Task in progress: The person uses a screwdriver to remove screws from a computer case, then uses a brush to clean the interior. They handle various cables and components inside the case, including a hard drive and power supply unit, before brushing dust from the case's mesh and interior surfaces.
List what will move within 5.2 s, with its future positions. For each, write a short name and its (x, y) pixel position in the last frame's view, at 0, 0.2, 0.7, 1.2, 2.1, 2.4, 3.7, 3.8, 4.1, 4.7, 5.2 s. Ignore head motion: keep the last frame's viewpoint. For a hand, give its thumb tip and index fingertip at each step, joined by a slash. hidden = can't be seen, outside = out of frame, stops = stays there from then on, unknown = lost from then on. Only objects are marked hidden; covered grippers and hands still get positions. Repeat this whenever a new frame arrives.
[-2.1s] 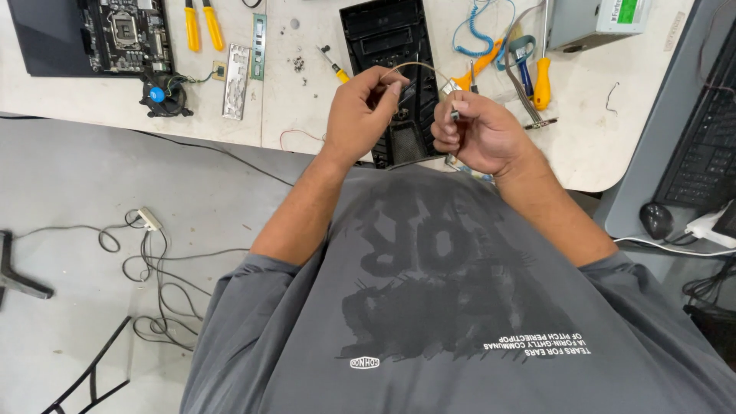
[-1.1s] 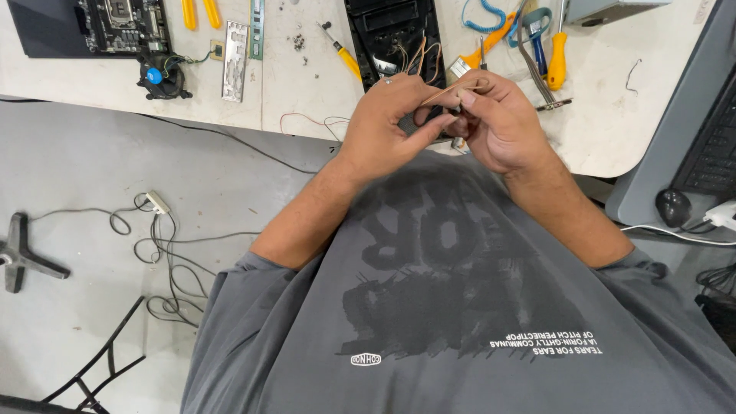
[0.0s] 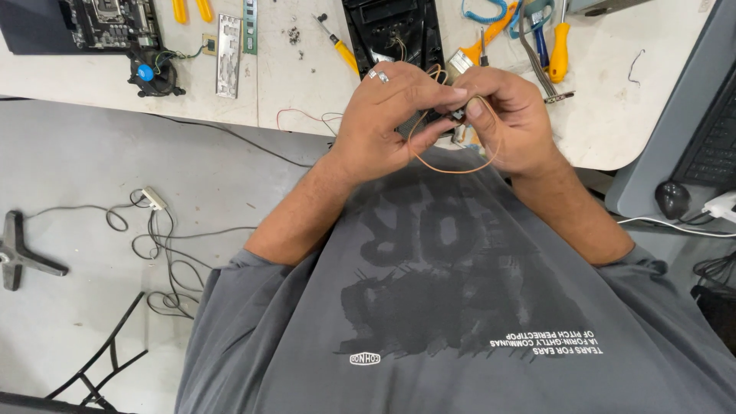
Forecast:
thin orange cable with connectors: (454, 144) (451, 145) (457, 135) (458, 122) (596, 79) (665, 84) (634, 73) stops
black computer case front panel: (397, 40) (397, 40) (397, 40) (397, 40) (397, 40) (419, 70) (412, 58) (412, 58) (401, 50) (395, 56) (375, 38)
paintbrush with orange-yellow handle: (474, 52) (474, 52) (474, 52) (474, 52) (474, 52) (474, 52) (474, 52) (474, 52) (474, 52) (470, 54) (470, 69)
left hand: (458, 118)/(463, 94) (454, 123)/(459, 99) (456, 117)/(462, 102) (459, 113)/(461, 98) (404, 86)/(397, 69) (388, 108)/(379, 110) unknown
right hand: (470, 105)/(455, 100) (467, 109)/(453, 106) (462, 104)/(449, 107) (460, 93)/(449, 104) (582, 112)/(573, 112) (650, 105)/(642, 113) (506, 130)/(502, 132) (506, 130)/(501, 132) (501, 111)/(498, 113) (469, 62)/(476, 50) (477, 67)/(477, 56)

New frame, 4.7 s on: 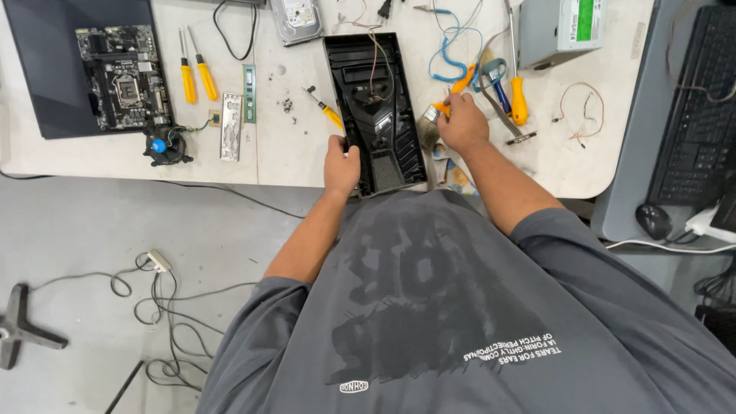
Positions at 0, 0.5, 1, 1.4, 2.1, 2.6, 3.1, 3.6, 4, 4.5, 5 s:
black computer case front panel: (375, 115) (355, 102) (342, 97) (341, 88) (343, 77) (360, 89) (349, 84) (358, 84) (365, 86) (331, 87) (335, 91)
paintbrush with orange-yellow handle: (440, 108) (443, 120) (471, 74) (483, 79) (527, 83) (410, 71) (419, 53) (378, 81) (375, 67) (323, 90) (350, 43)
left hand: (351, 148)/(346, 141) (327, 145)/(322, 134) (306, 129)/(295, 114) (284, 127)/(274, 103) (283, 95)/(283, 79) (310, 98)/(312, 84) (307, 101)/(308, 91) (301, 97)/(305, 90) (311, 100)/(314, 93) (271, 104)/(275, 96) (271, 110)/(279, 100)
right hand: (441, 115)/(445, 105) (449, 119)/(448, 109) (468, 85)/(463, 77) (488, 100)/(505, 67) (571, 125)/(553, 82) (437, 97)/(420, 70) (439, 68)/(423, 53) (409, 78)/(394, 69) (401, 70)/(387, 59) (352, 104)/(339, 88) (385, 65)/(368, 37)

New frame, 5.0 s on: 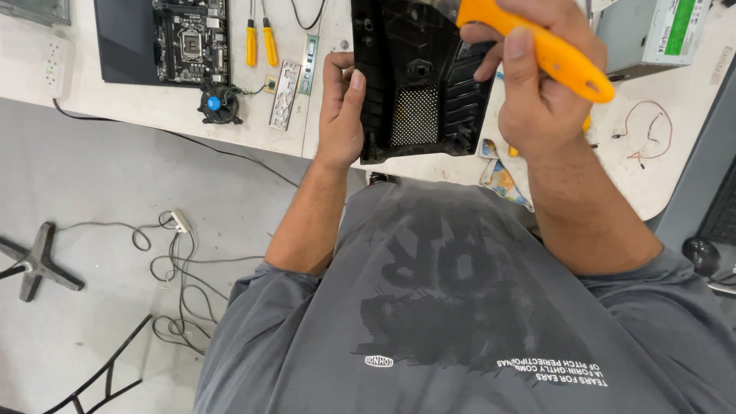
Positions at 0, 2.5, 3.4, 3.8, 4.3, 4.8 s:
black computer case front panel: (423, 67) hidden (448, 15) (430, 12) (425, 24) (460, 22)
paintbrush with orange-yellow handle: (481, 9) (637, 78) outside (410, 32) (441, 28) (486, 42)
right hand: (520, 34)/(501, 4) (666, 90)/(621, 73) (479, 16)/outside (450, 56)/(421, 25) (473, 80)/(446, 40) (527, 61)/(504, 37)

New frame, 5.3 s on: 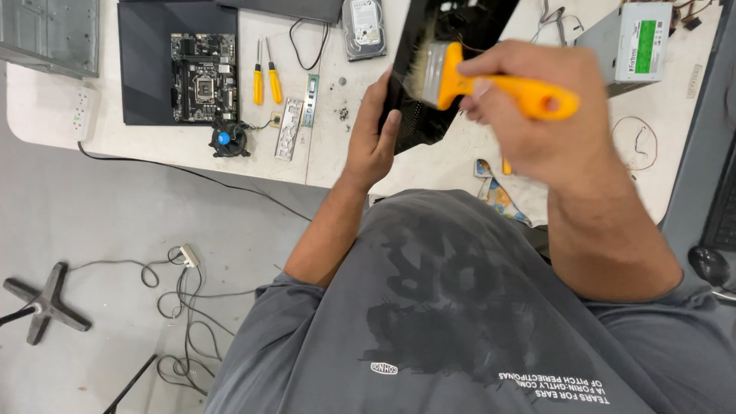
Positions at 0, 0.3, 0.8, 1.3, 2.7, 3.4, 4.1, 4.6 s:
black computer case front panel: (443, 55) (443, 63) (423, 78) (425, 66) (437, 68) (453, 72) (445, 76) (437, 78)
paintbrush with orange-yellow handle: (453, 76) (476, 55) (490, 82) (482, 94) (507, 71) (469, 100) (475, 92) (469, 82)
left hand: (394, 111)/(388, 71) (394, 116)/(389, 77) (359, 101)/(353, 72) (365, 98)/(355, 63) (384, 101)/(374, 63) (396, 111)/(388, 71) (396, 106)/(388, 66) (386, 97)/(378, 61)
right hand: (483, 77)/(464, 68) (515, 56)/(487, 50) (527, 104)/(511, 83) (526, 92)/(511, 89) (536, 94)/(529, 77) (506, 113)/(486, 99) (511, 91)/(492, 88) (512, 79)/(496, 75)

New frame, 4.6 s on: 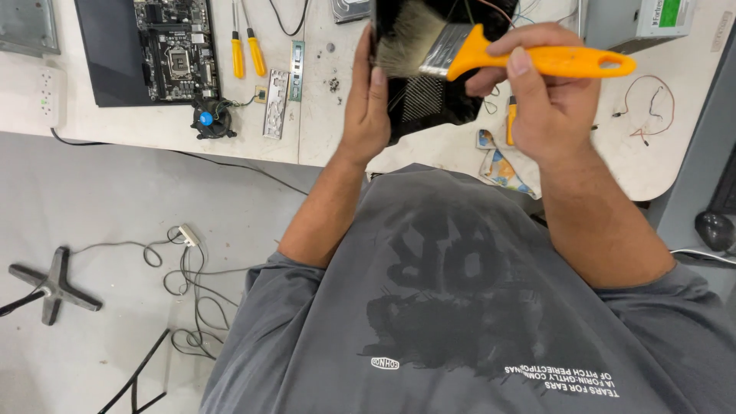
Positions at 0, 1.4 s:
black computer case front panel: (435, 48) (366, 38)
paintbrush with orange-yellow handle: (471, 53) (467, 114)
left hand: (378, 73)/(367, 30) (306, 82)/(284, 50)
right hand: (524, 55)/(504, 49) (573, 89)/(573, 89)

